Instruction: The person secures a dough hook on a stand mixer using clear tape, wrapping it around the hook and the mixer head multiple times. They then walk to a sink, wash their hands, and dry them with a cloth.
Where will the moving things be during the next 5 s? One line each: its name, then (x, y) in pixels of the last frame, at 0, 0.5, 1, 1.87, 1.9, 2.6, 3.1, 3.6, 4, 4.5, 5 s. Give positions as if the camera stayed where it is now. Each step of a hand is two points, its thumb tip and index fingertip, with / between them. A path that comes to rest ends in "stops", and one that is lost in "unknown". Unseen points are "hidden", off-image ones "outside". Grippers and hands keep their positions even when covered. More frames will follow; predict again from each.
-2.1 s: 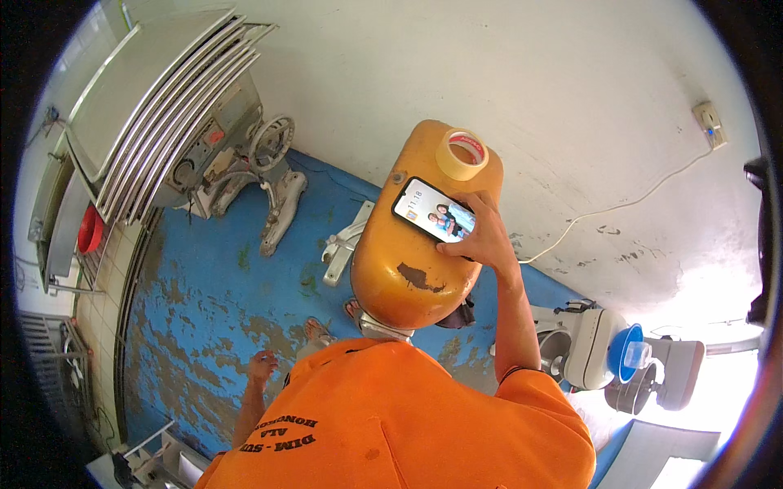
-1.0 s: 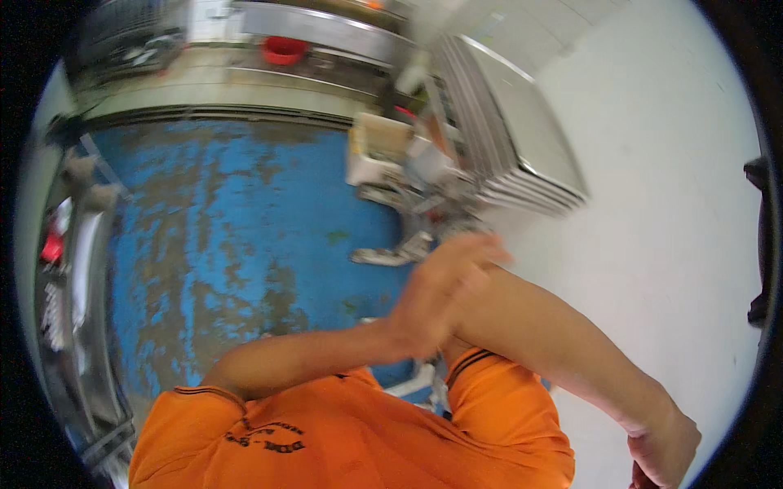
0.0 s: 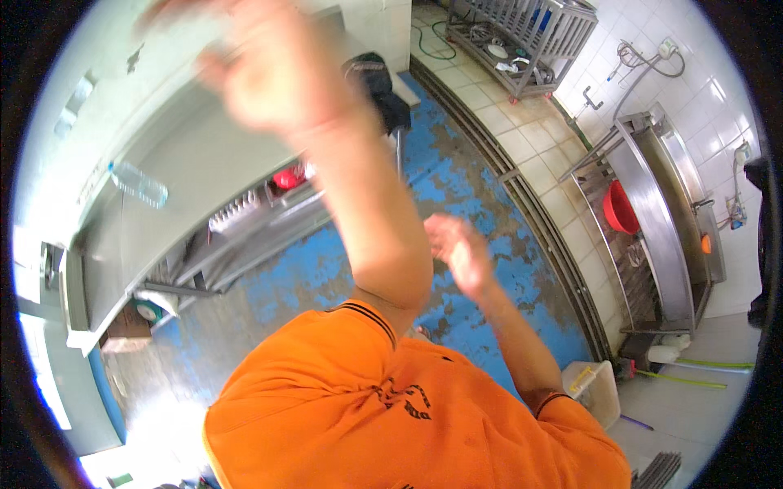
left hand: (282, 17)/outside outside (611, 190)/(625, 190) (597, 199)/(591, 200) (610, 201)/(605, 202) (670, 201)/(666, 201) (680, 225)/(676, 225) (681, 219)/(679, 227) (682, 213)/(679, 220) (688, 205)/(692, 213) (678, 218)/(681, 225)
right hand: (466, 224)/(439, 218) (547, 30)/(507, 9) (591, 140)/(587, 138) (671, 271)/(669, 269) (676, 268)/(674, 266) (689, 216)/(685, 216) (687, 219)/(684, 217) (683, 217)/(678, 218) (674, 214)/(671, 217) (658, 209)/(658, 209) (667, 211)/(664, 212)

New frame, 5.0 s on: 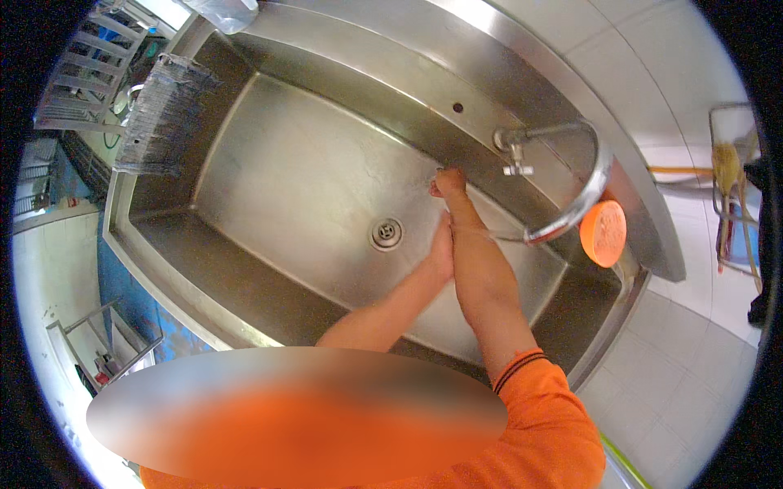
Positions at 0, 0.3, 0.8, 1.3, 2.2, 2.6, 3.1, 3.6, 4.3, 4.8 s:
left hand: (444, 204)/(471, 212) (449, 173)/(468, 184) (456, 181)/(471, 192) (454, 164)/(466, 174) (456, 180)/(462, 188) (453, 203)/(445, 206) (451, 229)/(450, 225) (392, 254)/(395, 241) (145, 300)/(140, 288) (151, 443)/(141, 435)
right hand: (423, 167)/(417, 173) (424, 215)/(424, 204) (387, 268)/(381, 251) (422, 279)/(409, 247) (446, 188)/(442, 183) (439, 235)/(442, 226) (495, 158)/(514, 153) (413, 276)/(428, 261) (118, 291)/(127, 296) (76, 366)/(82, 366)

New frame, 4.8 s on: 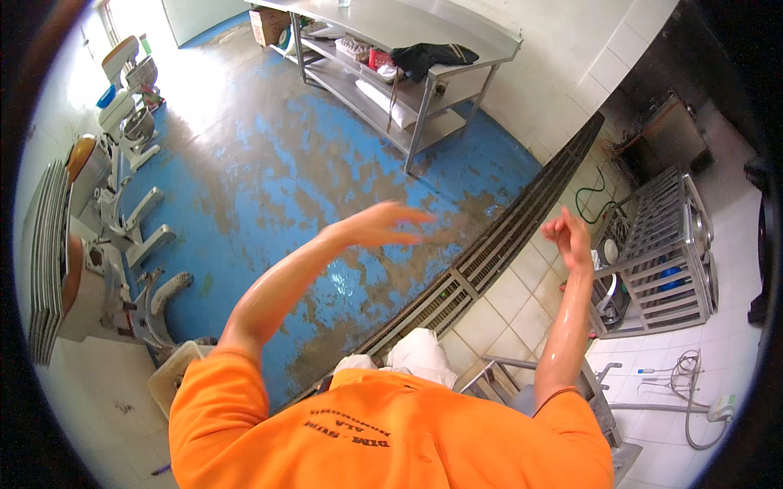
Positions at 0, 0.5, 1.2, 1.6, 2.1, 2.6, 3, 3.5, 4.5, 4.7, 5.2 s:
black cloth with tan straps: (429, 57) (429, 57) (429, 57) (429, 60) (420, 59) (417, 37) (413, 28) (421, 28) (412, 31) (414, 38) (423, 50)
left hand: (411, 240)/(427, 221) (250, 331)/(251, 322) (268, 235)/(266, 234) (312, 155)/(309, 154) (410, 53)/(406, 62) (411, 31)/(420, 30) (418, 20)/(414, 25) (422, 19)/(424, 27) (402, 17)/(415, 23) (403, 24)/(411, 33) (428, 39)/(419, 43)
right hand: (568, 217)/(560, 233) (503, 343)/(509, 338) (524, 227)/(522, 227) (427, 56)/(439, 51) (419, 50)/(425, 58) (421, 28)/(427, 33) (423, 19)/(428, 26) (428, 15)/(422, 21) (413, 16)/(412, 21) (413, 21)/(414, 29) (434, 38)/(442, 43)

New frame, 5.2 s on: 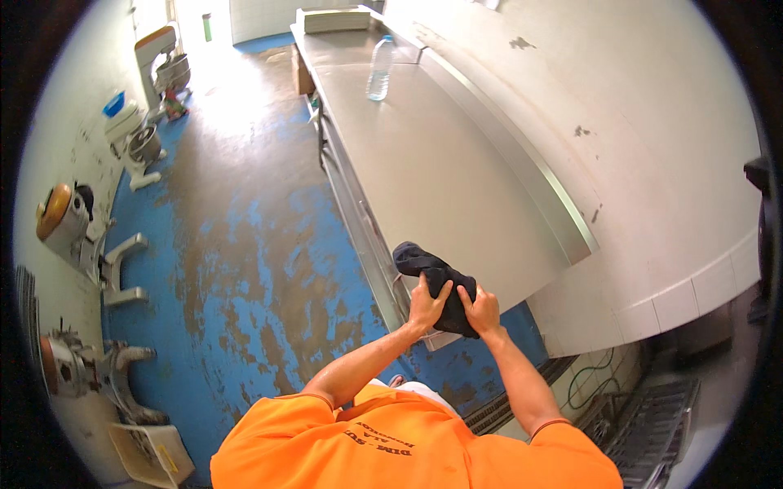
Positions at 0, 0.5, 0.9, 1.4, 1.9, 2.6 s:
black cloth with tan straps: (438, 287) (455, 286) (462, 285) stops
left hand: (450, 282)/(436, 275) (431, 293)/(421, 302) (421, 329)/(415, 331) (321, 427)/(315, 413) (358, 451)/(360, 451) (409, 341)/(394, 331)
right hand: (460, 286)/(472, 286) (484, 309)/(497, 291) (463, 361)/(473, 348) (416, 451)/(420, 452) (436, 474)/(437, 473) (461, 341)/(464, 331)

